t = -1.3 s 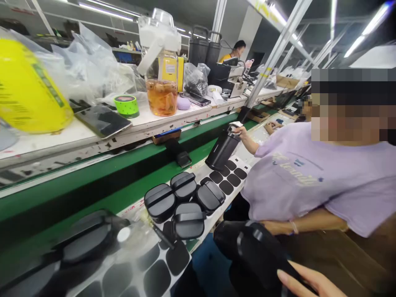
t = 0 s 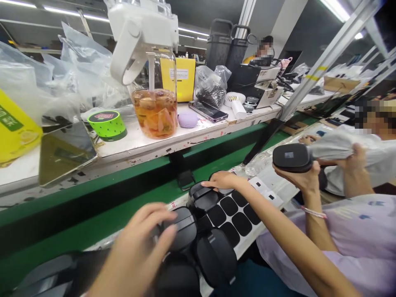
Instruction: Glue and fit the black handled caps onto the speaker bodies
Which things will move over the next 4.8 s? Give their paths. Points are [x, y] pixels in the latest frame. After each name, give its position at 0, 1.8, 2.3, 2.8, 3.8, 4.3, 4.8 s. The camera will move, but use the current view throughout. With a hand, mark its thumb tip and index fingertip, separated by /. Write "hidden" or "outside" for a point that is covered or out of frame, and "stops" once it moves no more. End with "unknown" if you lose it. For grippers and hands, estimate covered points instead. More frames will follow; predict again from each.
black speaker with handle: [207, 196] [199, 203] stops
black speaker with handle: hidden [58, 294] [58, 294] [58, 294] outside outside outside

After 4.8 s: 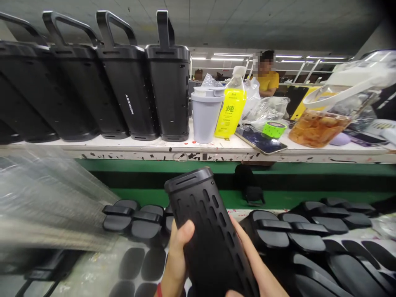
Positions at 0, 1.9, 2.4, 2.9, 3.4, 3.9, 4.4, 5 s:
black speaker with handle: [210, 235] [145, 215] [215, 233] [212, 275] [207, 292] [204, 289] stops
right hand: [231, 284]/[229, 216] [240, 251]/[231, 205] [259, 201]/[244, 182] [221, 247]/[238, 209] [209, 260]/[220, 219] [208, 254]/[217, 217] [204, 250]/[215, 217] [207, 241]/[215, 219]

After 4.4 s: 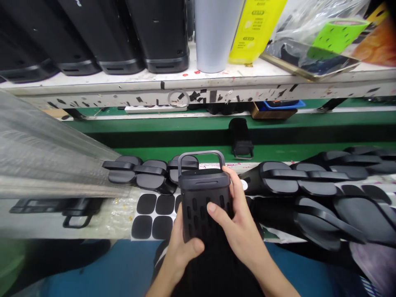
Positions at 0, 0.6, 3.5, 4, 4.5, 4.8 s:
black speaker with handle: [207, 224] [209, 225] hidden hidden [166, 229] [172, 228]
clear plastic bottle with white cap: hidden hidden [259, 266] [225, 174] [209, 168] [209, 168]
left hand: [201, 238]/[197, 195] [208, 229]/[198, 195] unknown
right hand: [209, 200]/[222, 168] [213, 192]/[222, 170] [239, 228]/[236, 233] [217, 178]/[227, 163] [210, 180]/[216, 168] [217, 193]/[219, 195]

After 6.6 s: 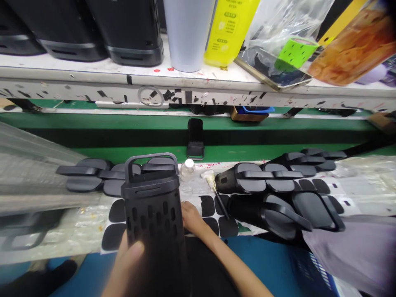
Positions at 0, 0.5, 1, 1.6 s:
black speaker with handle: [156, 231] [144, 240] [154, 239] [170, 237]
white backing paper piece: [195, 194] [184, 202] [201, 208] [198, 237]
left hand: [132, 236]/[142, 222] [116, 246]/[133, 229] unknown
right hand: [175, 211]/[178, 211] [181, 212]/[183, 211] [206, 209]/[207, 215] [193, 235]/[173, 221]

